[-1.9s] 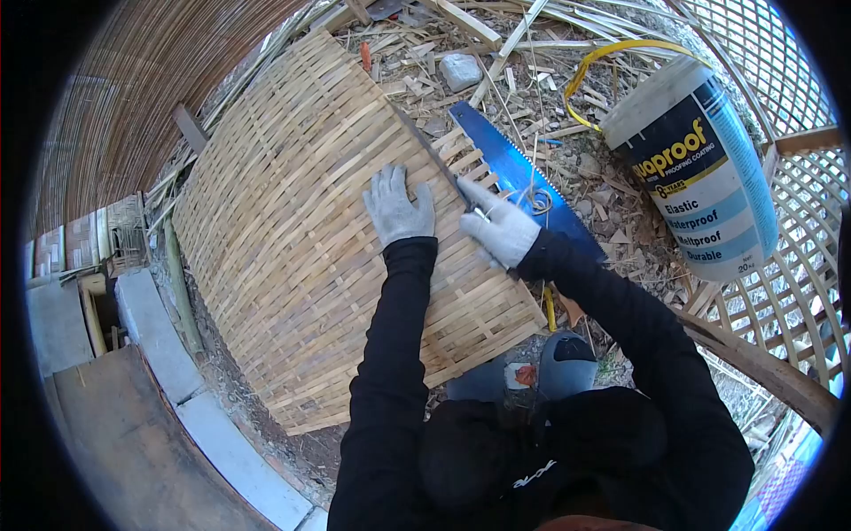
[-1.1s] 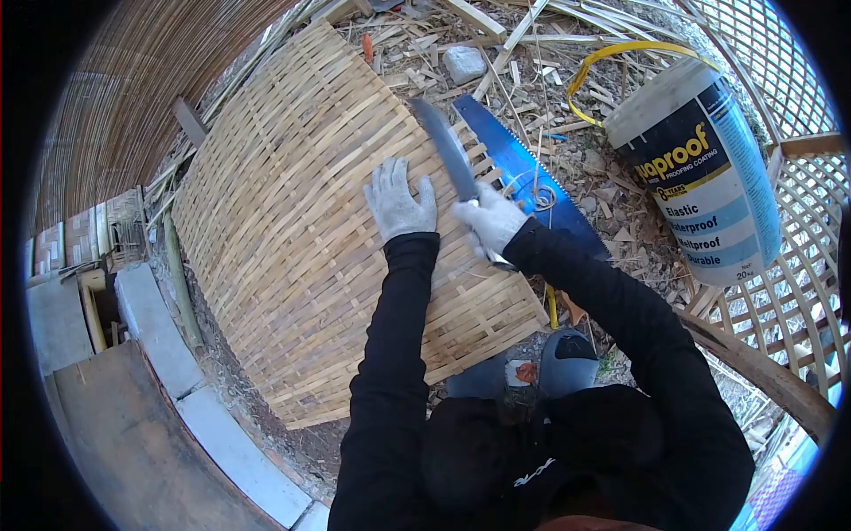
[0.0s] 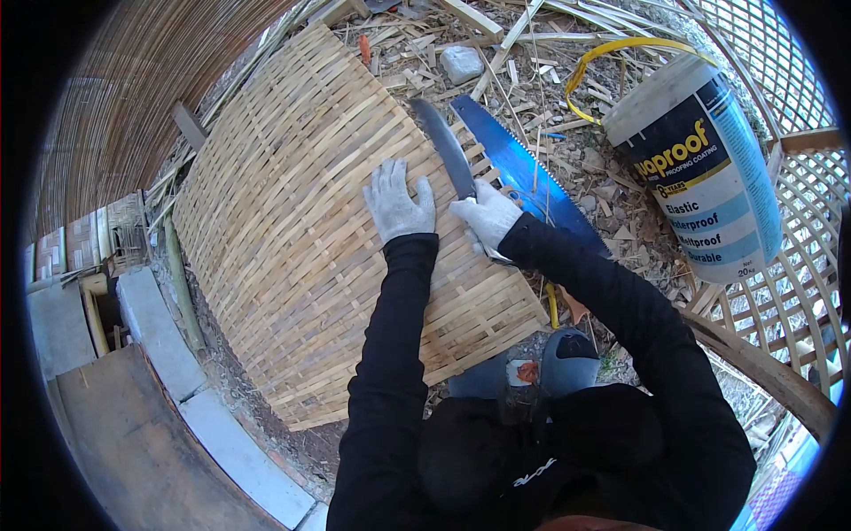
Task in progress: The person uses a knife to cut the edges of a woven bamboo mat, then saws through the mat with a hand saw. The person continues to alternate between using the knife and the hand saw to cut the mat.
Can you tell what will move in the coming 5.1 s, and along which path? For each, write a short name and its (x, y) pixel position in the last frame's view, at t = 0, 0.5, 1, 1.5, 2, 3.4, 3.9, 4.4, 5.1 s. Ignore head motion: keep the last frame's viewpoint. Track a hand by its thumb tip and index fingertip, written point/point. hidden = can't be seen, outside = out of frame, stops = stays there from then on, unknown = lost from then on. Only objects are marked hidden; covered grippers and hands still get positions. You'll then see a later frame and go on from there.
long knife with metal handle: (459, 175) (468, 156) (461, 167) (463, 170) (463, 158) (453, 168) (461, 159) (455, 158) (446, 161)
right hand: (451, 205)/(458, 195) (454, 178)/(463, 178) (452, 196)/(457, 194) (459, 197)/(463, 195) (450, 182)/(457, 179) (446, 197)/(453, 196) (443, 182)/(449, 183) (427, 185)/(442, 190) (437, 190)/(436, 192)

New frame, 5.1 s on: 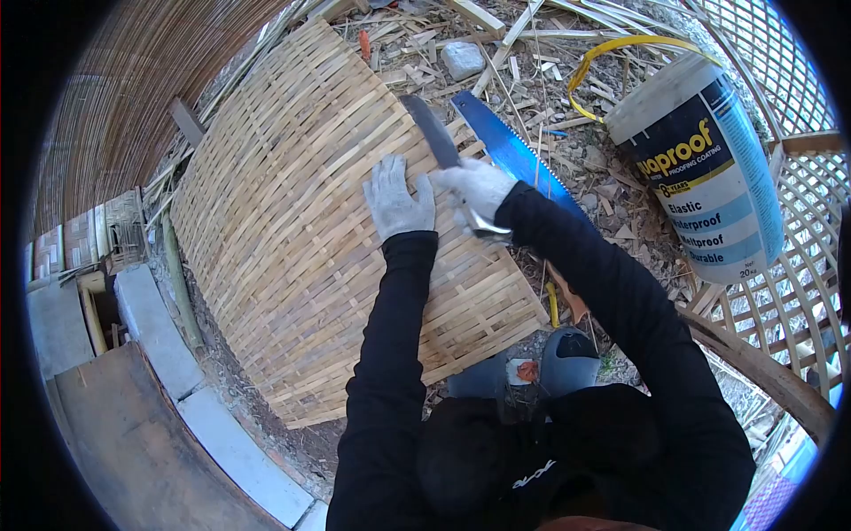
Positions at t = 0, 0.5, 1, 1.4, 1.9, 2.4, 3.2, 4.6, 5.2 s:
long knife with metal handle: (447, 158) (470, 163) (447, 184) (449, 168) (470, 165) (480, 144) (480, 153) (468, 163) (479, 173)
right hand: (437, 188)/(437, 190) (457, 149)/(450, 166) (447, 148)/(436, 170) (449, 151)/(450, 177) (468, 140)/(452, 165) (474, 171)/(476, 171) (463, 164)/(462, 177) (459, 187)/(461, 188) (478, 183)/(478, 199)

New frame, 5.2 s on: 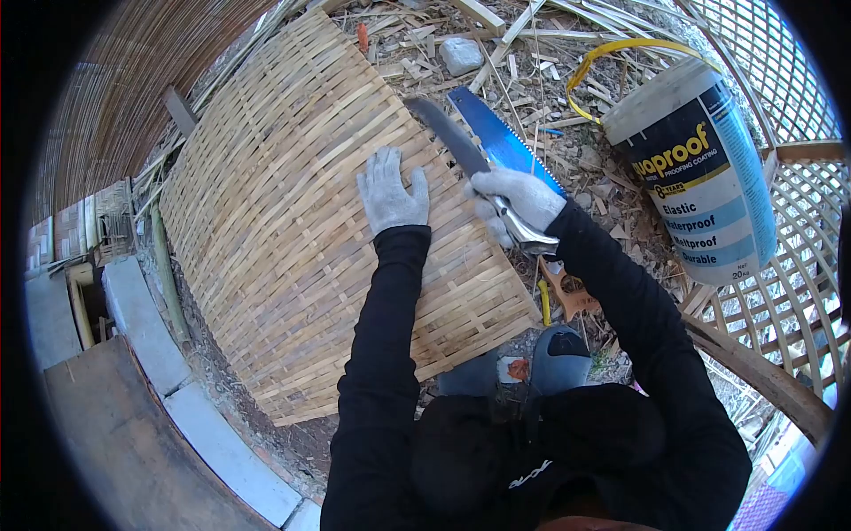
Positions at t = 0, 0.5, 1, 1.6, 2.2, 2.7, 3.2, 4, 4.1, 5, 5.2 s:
long knife with metal handle: (476, 167) (483, 152) (485, 139) (420, 96) (447, 93) (615, 206) (645, 269) stops
hand saw with wooden handle: (527, 166) (527, 166) (527, 166) (527, 166) (527, 166) (527, 166) (527, 166) (594, 218) (607, 223) (497, 193) (474, 172)
left hand: (419, 173)/(398, 151) (418, 171)/(397, 149) (418, 172)/(393, 152) (415, 172)/(388, 154) (412, 172)/(388, 153) (419, 175)/(393, 151) (428, 177)/(399, 148) (451, 248)/(432, 212) (445, 236)/(428, 210) (442, 182)/(403, 145) (442, 183)/(403, 145)
right hand: (475, 177)/(475, 194) (473, 158)/(465, 172) (532, 186)/(544, 168) (449, 78)/(467, 61) (472, 80)/(488, 60) (644, 258)/(646, 259) (612, 301)/(614, 285) (643, 303)/(651, 306) (645, 318)/(655, 318) (567, 264)/(563, 264) (543, 237)/(537, 235)

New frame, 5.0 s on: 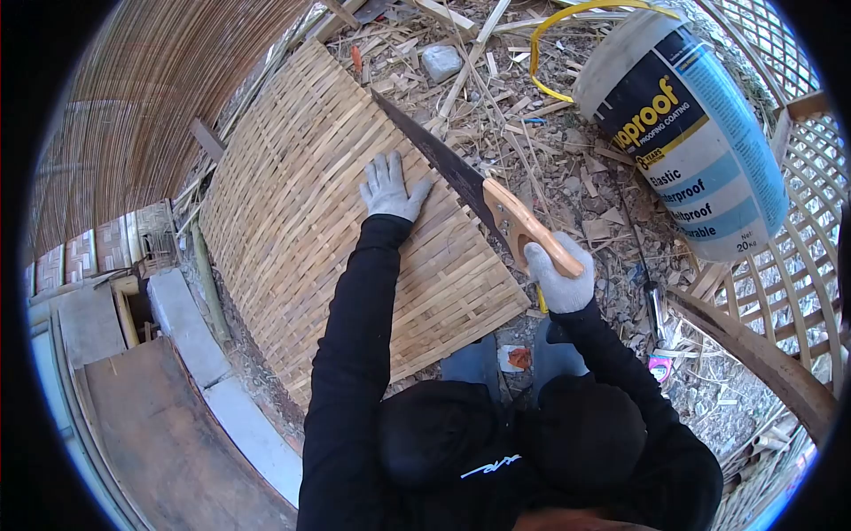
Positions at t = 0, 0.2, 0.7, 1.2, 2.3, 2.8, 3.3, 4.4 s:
hand saw with wooden handle: (472, 186) (452, 169) (477, 189) (433, 144) (466, 178) (477, 189) (433, 143) (482, 191)
right hand: (530, 246)/(531, 246) (503, 221)/(501, 220) (537, 238)/(531, 239) (461, 175)/(460, 176) (539, 209)/(514, 209) (559, 237)/(535, 229) (481, 148)/(469, 157) (569, 233)/(543, 228)

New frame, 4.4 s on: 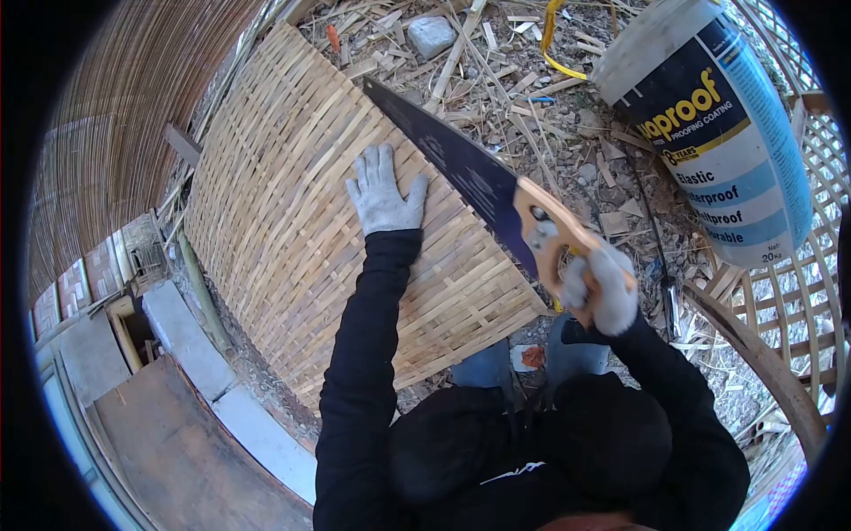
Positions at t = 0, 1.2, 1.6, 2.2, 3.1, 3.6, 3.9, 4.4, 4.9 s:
hand saw with wooden handle: (492, 191) (423, 122) (507, 212) (455, 154) (500, 197) (447, 145) (526, 204) (544, 187) (549, 179)
left hand: (423, 180)/(383, 146) (420, 180)/(385, 146) (419, 179)/(384, 145) (418, 179)/(384, 146) (421, 178)/(384, 146) (421, 180)/(384, 146) (421, 178)/(384, 145) (405, 139)/(383, 117) (427, 104)/(419, 103)
right hand: (598, 249)/(566, 239) (480, 129)/(468, 148) (603, 282)/(573, 257) (529, 193)/(505, 196) (598, 260)/(564, 249) (505, 158)/(488, 171) (627, 271)/(593, 245) (577, 309)/(576, 265) (578, 298)/(578, 257)

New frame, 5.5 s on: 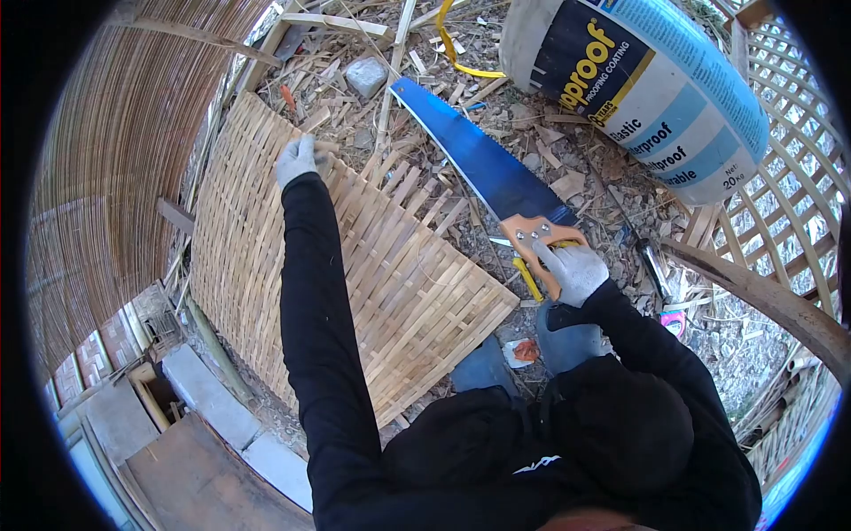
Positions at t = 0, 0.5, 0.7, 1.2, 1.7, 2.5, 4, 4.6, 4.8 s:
hand saw with wooden handle: (495, 175) (495, 176) (494, 176) (495, 177) (508, 176) (426, 217) (420, 203) (425, 206) (390, 180)
left hand: (308, 134)/(314, 138) (358, 185)/(338, 170) (364, 184)/(345, 169) (369, 171)/(361, 164) (359, 195)/(342, 187) (360, 196)/(346, 196) (359, 194)/(353, 191) stops
right hand: (549, 282)/(539, 246) (550, 283)/(539, 246) (552, 282)/(540, 246) (550, 282)/(541, 245) (580, 267)/(605, 212) (519, 258)/(507, 233) (508, 222)/(494, 234) (514, 225)/(499, 235) (456, 185)/(448, 203)

